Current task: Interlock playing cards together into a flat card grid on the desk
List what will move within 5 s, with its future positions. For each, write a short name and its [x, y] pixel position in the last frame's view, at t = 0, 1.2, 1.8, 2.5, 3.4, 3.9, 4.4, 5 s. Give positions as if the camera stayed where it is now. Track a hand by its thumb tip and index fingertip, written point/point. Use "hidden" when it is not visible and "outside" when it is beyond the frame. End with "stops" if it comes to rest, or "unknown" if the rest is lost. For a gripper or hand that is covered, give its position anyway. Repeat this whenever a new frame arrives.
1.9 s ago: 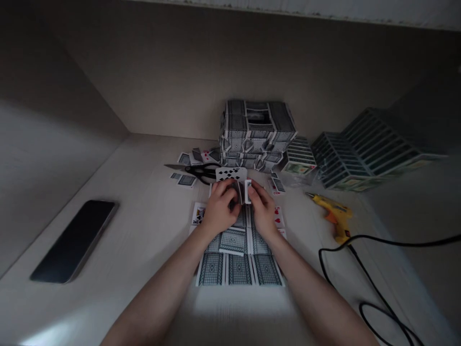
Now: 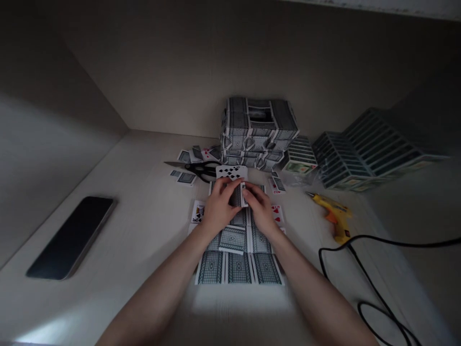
folded blue-backed card tile: [240, 194] [243, 194] [246, 197] [246, 190] [242, 184] [241, 189] stops
left hand: [239, 204]/[242, 179] [250, 206]/[245, 180] [252, 211]/[250, 183] [236, 188]/[234, 174] [242, 197]/[235, 176] [238, 200]/[238, 179] stops
right hand: [244, 190]/[240, 185] [245, 190]/[242, 183] [246, 193]/[242, 190] [239, 202]/[245, 180] [250, 191]/[251, 178] [249, 188]/[250, 182] [251, 186]/[248, 182] [247, 187]/[244, 189]

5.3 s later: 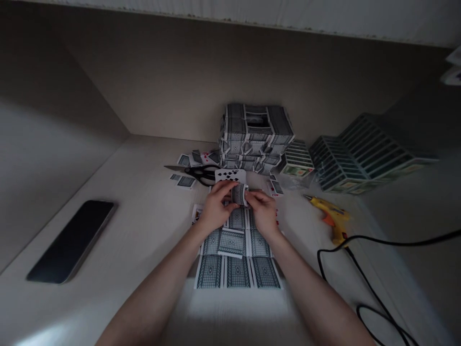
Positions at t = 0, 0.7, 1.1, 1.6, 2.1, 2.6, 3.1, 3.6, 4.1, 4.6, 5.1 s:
folded blue-backed card tile: [240, 196] [240, 195] [240, 193] [240, 196] [244, 200] [237, 200] [237, 198] [236, 200] [236, 202] [234, 206] [233, 206]
left hand: [236, 204]/[240, 185] [235, 204]/[242, 185] [233, 202]/[240, 183] [239, 207]/[243, 187] [248, 212]/[244, 191] [239, 195]/[236, 192] [237, 193]/[234, 192] [233, 191]/[233, 195] [229, 190]/[230, 189] [226, 192]/[226, 176] [223, 188]/[226, 182]
right hand: [245, 193]/[243, 199] [249, 192]/[245, 199] [238, 198]/[239, 191] [243, 195]/[241, 195] [254, 188]/[250, 198] [244, 193]/[244, 195] stops

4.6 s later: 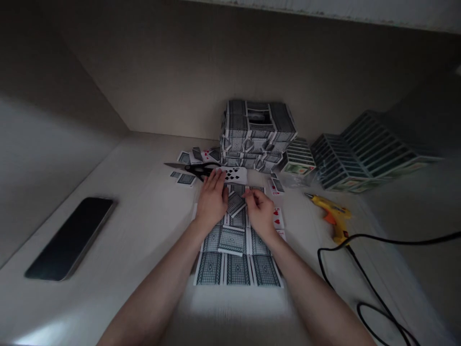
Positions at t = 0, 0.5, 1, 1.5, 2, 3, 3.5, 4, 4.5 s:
ten of spades card: [232, 175] [232, 176] [247, 190] [256, 178] [257, 179] [248, 188] [247, 188] stops
eight of spades card: hidden hidden [233, 175] [233, 175] [232, 177] [237, 188] stops
left hand: [227, 190]/[227, 173] [224, 186]/[227, 180] [235, 196]/[242, 196] [230, 190]/[230, 179] [221, 186]/[225, 174] [229, 182]/[224, 173] [233, 187]/[230, 193] stops
right hand: [248, 191]/[243, 198] [246, 191]/[242, 199] [265, 186]/[254, 205] [260, 184]/[264, 186] [262, 185]/[265, 187] [249, 189]/[246, 194] [248, 187]/[247, 195] [247, 187]/[246, 192] [246, 187]/[244, 191]

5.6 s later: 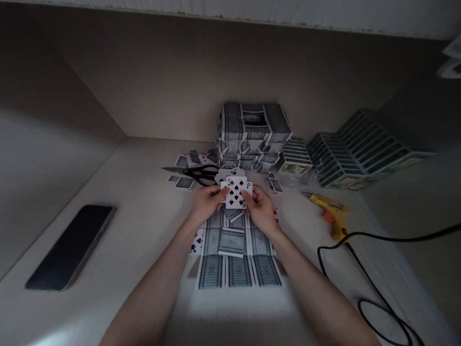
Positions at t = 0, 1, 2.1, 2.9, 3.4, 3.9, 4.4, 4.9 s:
left hand: [230, 189]/[230, 194] [230, 190]/[230, 196] [227, 189]/[228, 196] [235, 193]/[228, 198] [235, 196]/[224, 200] [229, 187]/[224, 199] [230, 190]/[222, 202] [234, 191]/[225, 203]
right hand: [242, 191]/[242, 191] [242, 190]/[242, 194] [243, 191]/[244, 194] [239, 194]/[242, 201] [238, 195]/[242, 203] [236, 197]/[238, 199] [236, 197]/[240, 203] [240, 193]/[242, 198]

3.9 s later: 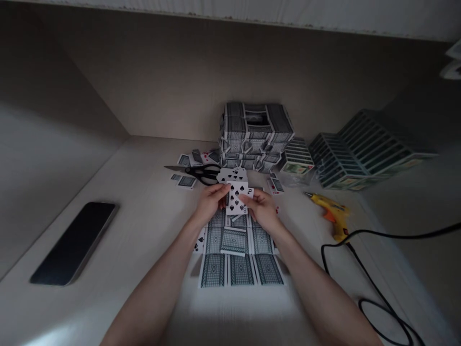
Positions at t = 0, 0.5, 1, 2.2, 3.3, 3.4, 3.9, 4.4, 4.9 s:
eight of spades card: [238, 198] [237, 199] [240, 194] [242, 190] [236, 190] [235, 191] [242, 193] [243, 189] [246, 196]
left hand: [231, 186]/[226, 198] [232, 189]/[224, 200] [236, 189]/[227, 202] [238, 196]/[231, 206] [234, 189]/[227, 199] [233, 189]/[229, 198] [241, 197]/[234, 209] [237, 195]/[238, 199] [240, 204]/[247, 195]
right hand: [239, 195]/[240, 198] [238, 196]/[242, 202] [242, 192]/[244, 197] [245, 189]/[246, 196] [246, 192]/[239, 192] [245, 191]/[239, 192] [251, 196]/[246, 197] [252, 194]/[250, 181] [254, 195]/[253, 182]

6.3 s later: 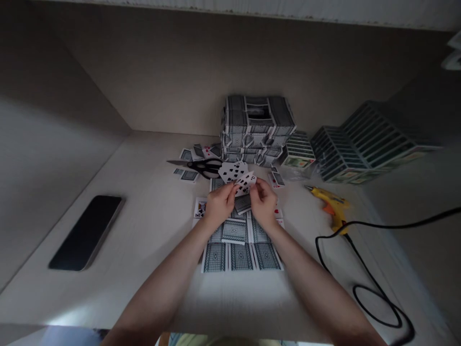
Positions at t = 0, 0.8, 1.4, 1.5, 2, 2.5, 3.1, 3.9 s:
left hand: [237, 189]/[239, 187] [232, 184]/[230, 192] [239, 190]/[235, 197] [237, 188]/[233, 196] [237, 186]/[229, 199] [243, 192]/[234, 201] [239, 189]/[232, 197] [238, 188]/[233, 197]
right hand: [252, 184]/[249, 181] [247, 186]/[244, 185] [249, 189]/[248, 191] [248, 188]/[247, 185] [248, 187]/[244, 184] [254, 189]/[252, 183] [250, 188]/[247, 188] [246, 190]/[243, 179]

